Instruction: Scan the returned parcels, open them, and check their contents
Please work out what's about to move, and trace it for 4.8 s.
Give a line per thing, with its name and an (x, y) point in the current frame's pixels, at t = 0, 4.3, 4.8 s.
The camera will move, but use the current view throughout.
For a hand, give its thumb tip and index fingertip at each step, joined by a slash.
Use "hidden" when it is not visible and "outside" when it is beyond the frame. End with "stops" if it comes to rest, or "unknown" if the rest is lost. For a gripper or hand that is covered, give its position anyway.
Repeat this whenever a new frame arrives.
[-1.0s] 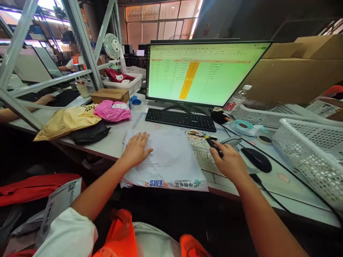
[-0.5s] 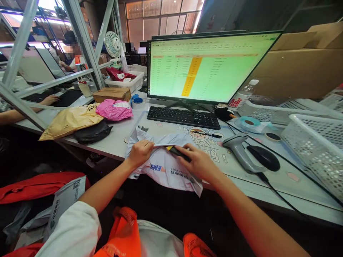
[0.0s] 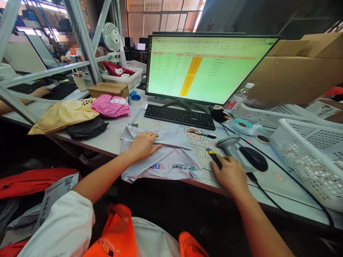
black and yellow utility knife: (217, 161) (232, 171) (232, 171)
grey barcode scanner: (234, 150) (198, 149) (188, 148)
left hand: (160, 145)/(158, 138) (169, 161)/(160, 138) (152, 162)/(152, 154)
right hand: (213, 160)/(216, 154) (202, 163)/(206, 160) (193, 159)/(192, 156)

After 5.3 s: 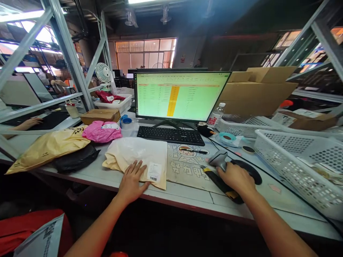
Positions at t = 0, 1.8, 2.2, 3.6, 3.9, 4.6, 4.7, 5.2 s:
black and yellow utility knife: (222, 186) (222, 186) (222, 186) (222, 186) (222, 186) (216, 180) (215, 179) (212, 176)
grey barcode scanner: (221, 161) (223, 166) (223, 166) hidden hidden (227, 167) stops
pink mailer bag: (102, 131) hidden (133, 114) (164, 177) (164, 177) (163, 180) (163, 179) (145, 155)

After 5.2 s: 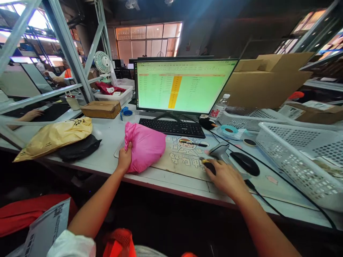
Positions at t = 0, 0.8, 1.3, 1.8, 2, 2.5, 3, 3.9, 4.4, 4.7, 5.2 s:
black and yellow utility knife: (210, 167) (181, 168) (193, 171) (206, 173) stops
pink mailer bag: (145, 147) (152, 152) (158, 156) (151, 156) (150, 158) (150, 164) (149, 165) (147, 166) (142, 167) (144, 164) (144, 156)
left hand: (133, 143)/(133, 154) (139, 145)/(140, 153) (159, 158)/(162, 154) (162, 157)/(159, 161) (164, 166)/(158, 170) (158, 185)/(152, 182) (155, 180)/(144, 185) (144, 159)/(144, 160) (145, 156)/(144, 154) (148, 152)/(145, 153) (156, 190)/(143, 191)
right hand: (205, 165)/(206, 158) (181, 166)/(172, 160) (186, 154)/(183, 147) (154, 149)/(152, 143) (154, 145)/(155, 145) (154, 143)/(156, 147) (153, 143)/(155, 147) (146, 159)/(147, 160) (145, 157)/(147, 156) (147, 152)/(148, 150) (158, 139)/(156, 137)

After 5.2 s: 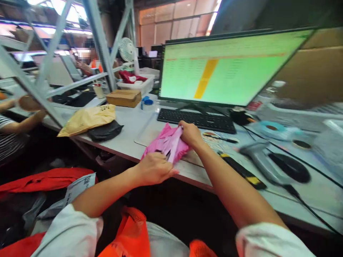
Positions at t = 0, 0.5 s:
left hand: (181, 176)/(166, 175) (171, 159)/(177, 159)
right hand: (182, 130)/(180, 128) (189, 137)/(179, 128)

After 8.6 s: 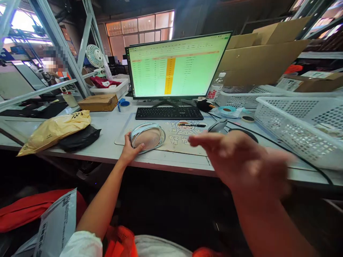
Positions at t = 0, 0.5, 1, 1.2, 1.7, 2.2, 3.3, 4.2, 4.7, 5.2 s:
clear oval zip case: (147, 137) (159, 141) (168, 149) (169, 151) (179, 154) (172, 158) (160, 142) (149, 130) (149, 127) (130, 133)
beige adhesive bra: (147, 139) (159, 145) hidden hidden hidden hidden hidden hidden hidden (177, 110)
left hand: (143, 144)/(132, 132) (155, 150)/(151, 133) (154, 156)/(167, 143) (157, 157)/(169, 146) (165, 163)/(166, 145) (151, 158)/(159, 149) (145, 152)/(148, 140) (142, 135)/(144, 123) (142, 134)/(143, 123) (124, 139)/(124, 127)

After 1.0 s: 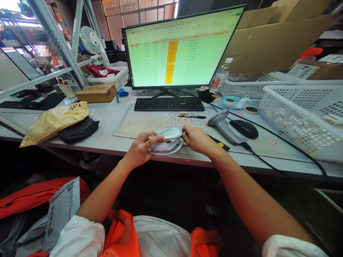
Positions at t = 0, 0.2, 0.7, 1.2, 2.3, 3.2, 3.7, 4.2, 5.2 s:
clear oval zip case: (166, 141) (167, 142) (175, 146) (168, 150) (158, 134) (147, 122) (148, 119) (129, 125) (137, 128)
beige adhesive bra: hidden hidden hidden hidden hidden hidden hidden (176, 101) (157, 121)
left hand: (151, 148)/(163, 135) (154, 149)/(166, 138) (162, 154)/(163, 137) (148, 150)/(157, 140) (144, 144)/(146, 132) (141, 127)/(143, 115) (141, 126)/(142, 114) (123, 131)/(123, 119) (130, 105)/(130, 109)
right hand: (181, 135)/(180, 134) (183, 137)/(182, 138) (172, 157)/(175, 166) (189, 152)/(195, 161) (148, 146)/(151, 149) (150, 128)/(147, 119) (149, 123)/(148, 117) (177, 101)/(180, 92) (165, 110)/(157, 114)

